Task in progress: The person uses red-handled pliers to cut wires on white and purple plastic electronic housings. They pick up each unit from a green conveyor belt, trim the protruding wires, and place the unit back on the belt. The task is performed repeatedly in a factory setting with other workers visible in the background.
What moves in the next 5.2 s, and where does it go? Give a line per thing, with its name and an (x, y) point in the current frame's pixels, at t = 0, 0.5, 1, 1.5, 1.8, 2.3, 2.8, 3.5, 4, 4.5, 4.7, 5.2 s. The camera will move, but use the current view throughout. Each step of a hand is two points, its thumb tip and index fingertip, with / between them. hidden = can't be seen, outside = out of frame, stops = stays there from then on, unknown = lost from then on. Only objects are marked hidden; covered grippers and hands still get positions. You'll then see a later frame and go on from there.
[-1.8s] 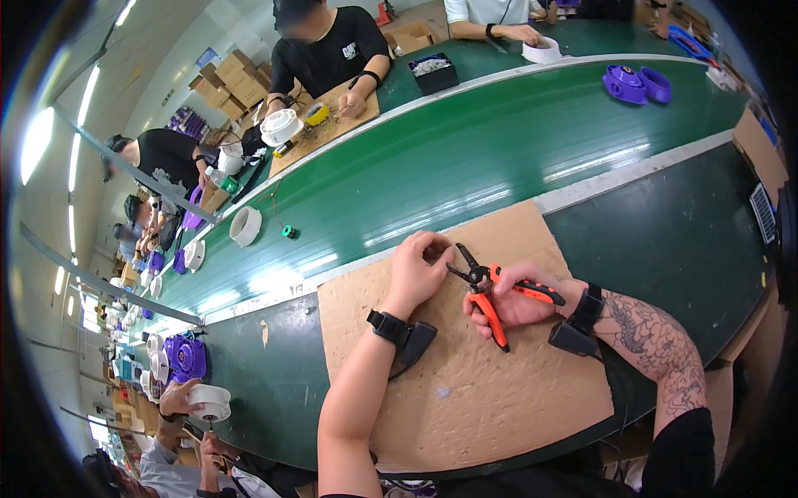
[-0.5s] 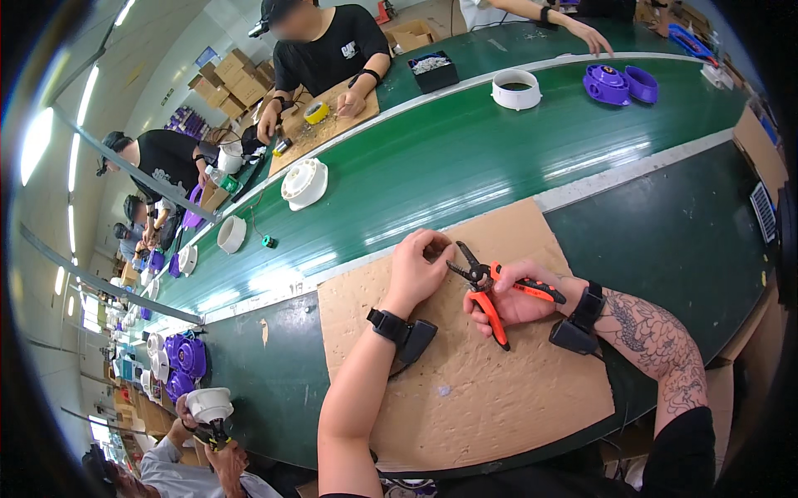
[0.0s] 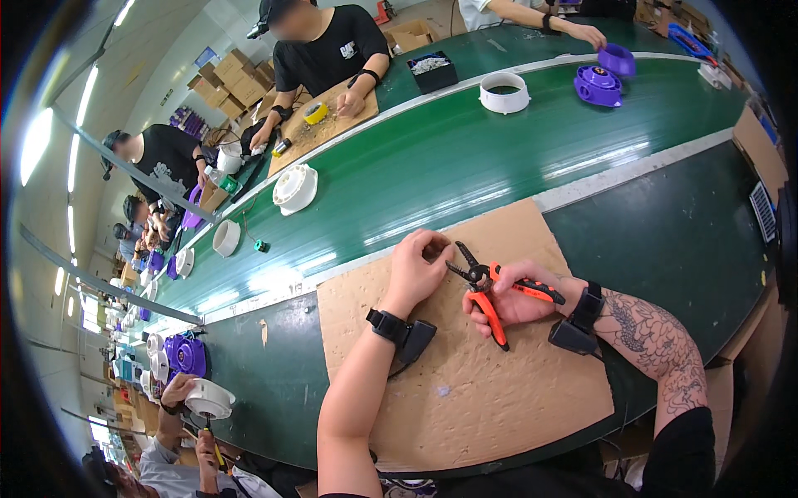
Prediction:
red-handled pliers: (481, 279) (481, 280) (482, 277) (482, 278) (482, 277) (482, 277) (482, 281) (539, 146) (527, 145) (507, 155) (478, 225) (486, 208)
purple plastic housing: (598, 86) (598, 86) (598, 86) (598, 86) (598, 86) (598, 86) (598, 86) (598, 86) (503, 103) (441, 150) (314, 272) (366, 287)
small green motor coil with wires: hidden hidden hidden hidden hidden hidden hidden hidden hidden hidden (433, 169) (459, 211)
left hand: (450, 249)/(444, 246) (451, 249)/(445, 246) (451, 248)/(445, 245) (451, 248)/(445, 246) (451, 248)/(446, 245) (449, 249)/(445, 244) (450, 249)/(444, 245) (454, 244)/(449, 243) (450, 243)/(446, 244) (429, 220)/(429, 223) (402, 203)/(428, 211) (419, 214)/(413, 200)
right hand: (496, 287)/(471, 310) (496, 287)/(471, 311) (496, 286)/(473, 311) (497, 286)/(472, 310) (498, 285)/(471, 310) (499, 286)/(470, 311) (497, 287)/(470, 311) (537, 164)/(548, 139) (525, 150)/(533, 126) (501, 176)/(508, 153) (491, 252)/(481, 212) (525, 217)/(494, 187)

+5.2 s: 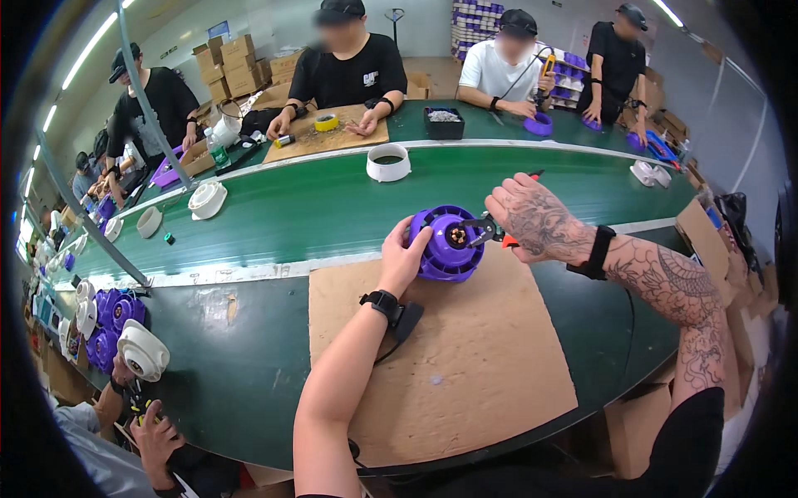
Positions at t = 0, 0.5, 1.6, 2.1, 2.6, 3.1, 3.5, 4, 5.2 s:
red-handled pliers: (495, 229) (477, 225) (472, 262) (487, 284) (474, 289) (469, 286) (475, 287) stops
purple plastic housing: (446, 243) (423, 235) (393, 218) (402, 197) (423, 162) stops
small green motor coil with wires: (456, 235) (452, 227) (403, 246) (403, 246) (386, 237) (359, 205) (393, 196) (413, 183) (413, 183)
left hand: (428, 228)/(419, 218) (422, 223)/(400, 208) (372, 210)/(350, 220) (382, 222)/(367, 221) (382, 240)/(370, 237) (347, 214)/(338, 190) (372, 212)/(362, 201) (455, 248)/(447, 249) (457, 249)/(448, 251)
right hand: (521, 241)/(506, 214) (498, 246)/(490, 217) (476, 290)/(477, 263) (506, 294)/(474, 306) (488, 300)/(465, 311) (474, 298)/(466, 309) (479, 300)/(473, 312) (478, 296)/(470, 310) (484, 297)/(470, 310)

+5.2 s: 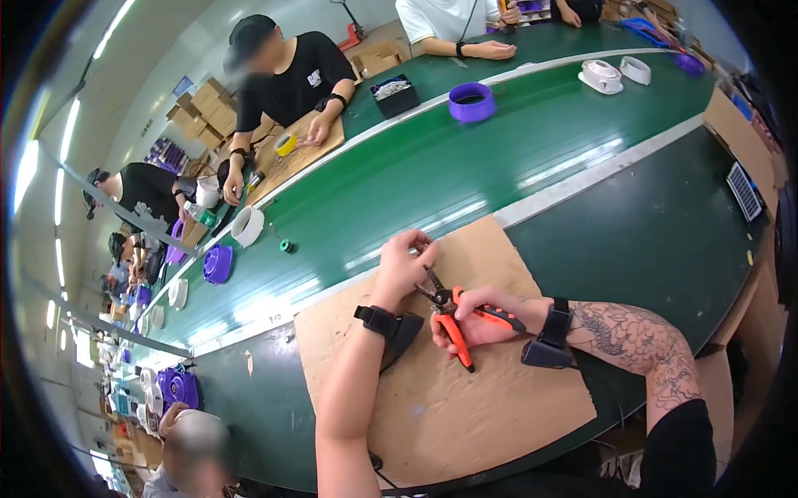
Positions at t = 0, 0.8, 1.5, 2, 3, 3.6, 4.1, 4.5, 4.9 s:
red-handled pliers: (445, 303) (446, 303) (445, 308) (446, 309) (447, 304) (522, 154) (539, 123) (495, 157) (458, 287)
white plastic housing: (601, 77) (601, 77) (601, 77) (601, 77) (601, 77) (601, 77) (514, 90) (424, 129) (219, 365)
left hand: (433, 246)/(426, 249) (447, 249)/(437, 254) (447, 247)/(437, 253) (446, 246)/(438, 254) (414, 230)/(415, 235) (413, 226)/(417, 226) (413, 232)/(417, 230) (404, 224)/(415, 222) (409, 219)/(422, 212)
right hand: (457, 312)/(442, 330) (452, 316)/(440, 332) (447, 326)/(438, 336) (445, 328)/(441, 337) (450, 318)/(446, 336) (523, 179)/(524, 147) (538, 131)/(547, 106) (491, 177)/(489, 144) (478, 297)/(453, 257)

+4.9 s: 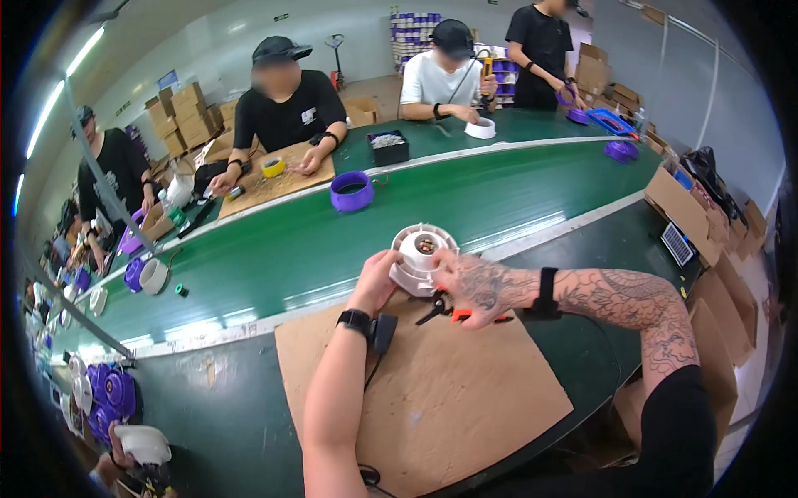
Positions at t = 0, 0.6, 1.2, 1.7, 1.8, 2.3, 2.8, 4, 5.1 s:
red-handled pliers: (446, 306) (458, 248) (452, 250) (457, 252) (455, 252) (449, 253) (448, 256) (488, 298) (444, 302)
white plastic housing: (423, 258) (412, 271) (405, 263) (405, 258) (403, 256) (402, 255) (399, 254) (314, 254) (278, 154)
small green motor coil with wires: (426, 247) (410, 273) (406, 271) (411, 268) (410, 268) (415, 266) (418, 267) (465, 269) (442, 240)
left hand: (396, 252)/(404, 249) (400, 251)/(402, 239) (402, 238)/(395, 233) (402, 239)/(390, 229) (402, 239)/(388, 228) (397, 240)/(385, 230) (397, 242)/(380, 229) (291, 243)/(285, 258) (366, 262)/(365, 263)
right hand: (463, 315)/(444, 280) (487, 253)/(471, 233) (484, 259)/(468, 236) (479, 269)/(477, 245) (480, 267)/(476, 244) (471, 269)/(467, 244) (465, 277)/(472, 258) (504, 318)/(490, 320) (464, 307)/(440, 326)

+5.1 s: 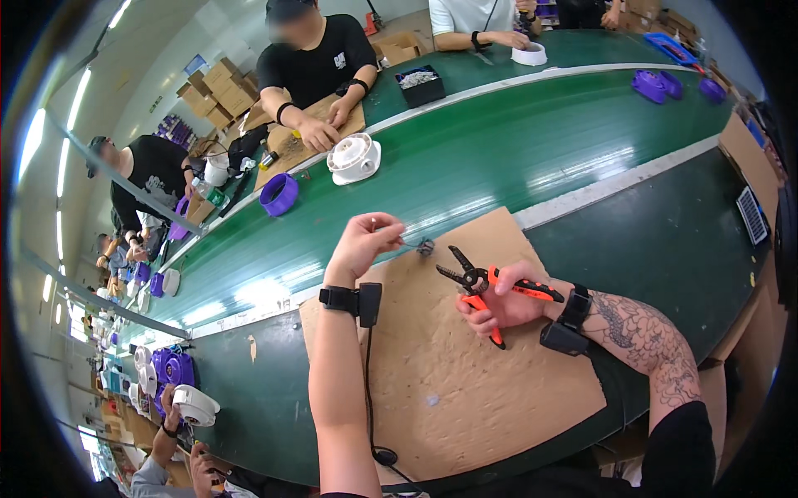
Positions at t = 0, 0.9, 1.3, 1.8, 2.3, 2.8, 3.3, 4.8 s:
small green motor coil with wires: (425, 247) (341, 231) (322, 233) (273, 261) stops
left hand: (397, 226)/(397, 226) (349, 229)/(342, 221) (330, 235)/(310, 224) (400, 218)/(401, 222) (434, 231)/(435, 233) (436, 232)/(437, 232) (439, 237)/(452, 231) (438, 253)/(452, 234)
right hand: (500, 290)/(471, 310) (494, 291)/(468, 310) (488, 292)/(464, 305) (485, 292)/(466, 308) stops

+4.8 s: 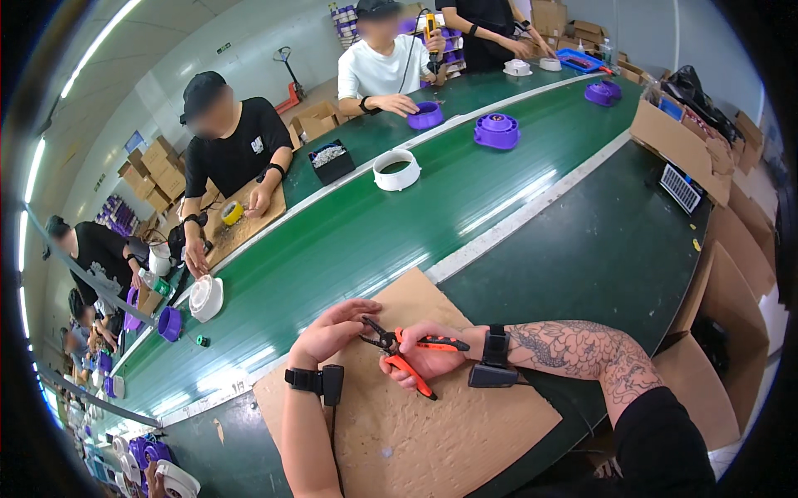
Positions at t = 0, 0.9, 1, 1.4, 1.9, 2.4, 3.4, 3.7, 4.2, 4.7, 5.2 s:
red-handled pliers: (389, 342) (388, 344) (387, 343) (387, 343) (387, 344) (388, 343) (413, 251) (397, 211) (443, 195) (444, 211) (407, 345)
purple plastic housing: (496, 131) (496, 131) (496, 131) (496, 131) (496, 131) (496, 131) (496, 131) (375, 194) (409, 171) (414, 194) (337, 341)
left hand: (361, 322)/(372, 302) (351, 306)/(356, 295) (351, 305)/(356, 295) (351, 305)/(356, 295) (350, 305)/(356, 295) (351, 305)/(356, 295) (363, 299)/(368, 289) (357, 302)/(361, 290) (360, 302)/(364, 289) (384, 302)/(389, 287) (355, 280)/(374, 271)
right hand: (401, 349)/(389, 372) (401, 350)/(387, 373) (401, 350)/(387, 372) (401, 350)/(386, 373) (397, 349)/(389, 371) (397, 349)/(390, 370) (415, 269)/(405, 240) (416, 200)/(411, 176) (428, 197)/(436, 182) (444, 207)/(437, 179) (425, 356)/(393, 320)

